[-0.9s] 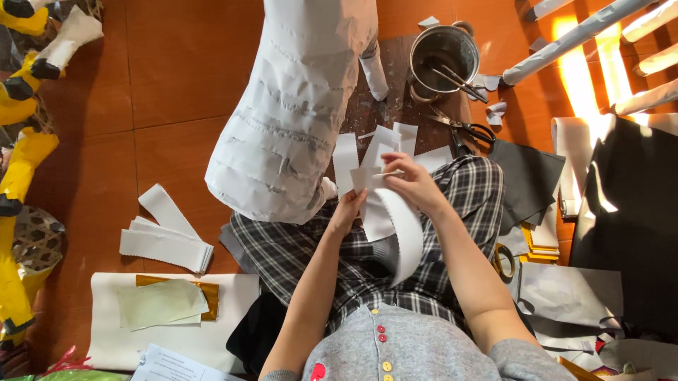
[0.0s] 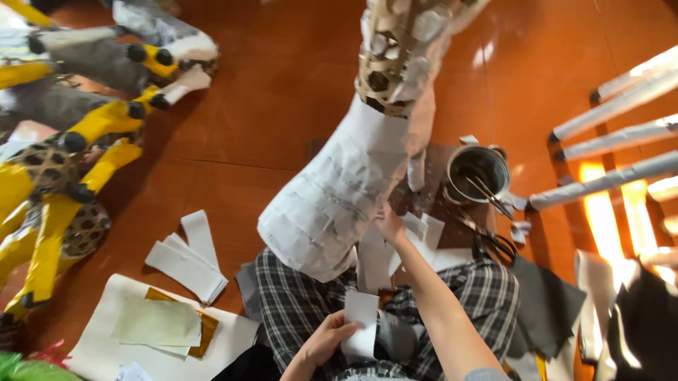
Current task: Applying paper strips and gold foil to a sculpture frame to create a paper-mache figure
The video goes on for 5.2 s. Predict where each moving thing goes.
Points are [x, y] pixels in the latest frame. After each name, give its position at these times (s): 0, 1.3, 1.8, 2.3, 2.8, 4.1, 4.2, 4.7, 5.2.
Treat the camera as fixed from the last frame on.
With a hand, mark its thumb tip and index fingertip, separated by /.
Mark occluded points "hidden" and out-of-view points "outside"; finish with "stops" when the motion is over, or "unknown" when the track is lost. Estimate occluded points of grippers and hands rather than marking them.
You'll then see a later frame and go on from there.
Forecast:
white paper strip: [360, 323] [392, 289] [398, 282] [396, 281] [392, 274] [375, 264] [374, 262] [384, 270] [386, 265]
second white paper strip: hidden hidden hidden hidden hidden [404, 263] [408, 260] [418, 249] [416, 247]
left hand: [359, 322]/[367, 317] [392, 291]/[397, 291] [393, 294]/[397, 291] [391, 297]/[397, 287] [385, 285]/[387, 268] [385, 281]/[390, 279] [385, 281]/[389, 277] [383, 277]/[388, 279] [384, 274]/[388, 276]
right hand: [374, 218]/[376, 199] [404, 272]/[401, 267] [412, 263]/[407, 257] [414, 262]/[408, 259] [415, 260]/[411, 261] [411, 269]/[409, 260] [419, 263]/[417, 257] [429, 247]/[444, 227] [471, 207]/[480, 206]

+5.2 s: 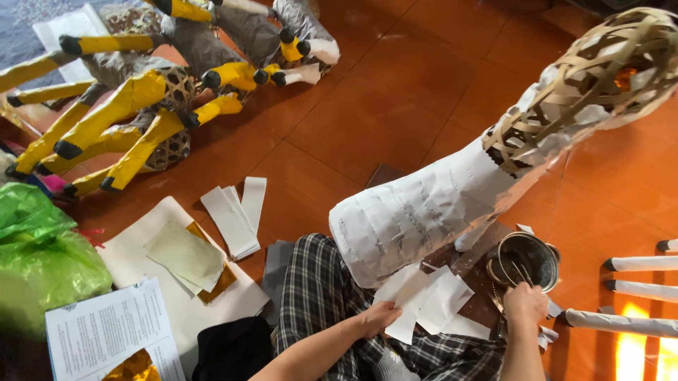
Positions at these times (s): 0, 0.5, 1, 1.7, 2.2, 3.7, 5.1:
white paper strip: [408, 303] [405, 304] [404, 302] [405, 303] [404, 303] [407, 305] [424, 292]
long glue brush: [522, 278] [517, 276] [529, 284] [500, 275] [504, 274] [500, 270] [515, 295]
left hand: [404, 309]/[405, 314] [403, 313]/[406, 313] [400, 314]/[403, 312] [398, 316]/[402, 314] [399, 318]/[404, 315] [400, 320]/[408, 313] [414, 299]/[417, 298]
right hand: [512, 287]/[520, 291] [525, 304]/[519, 291] [544, 306]/[537, 286] [494, 301]/[496, 298] [503, 308]/[488, 307] [507, 303]/[498, 297] [500, 320]/[499, 315]

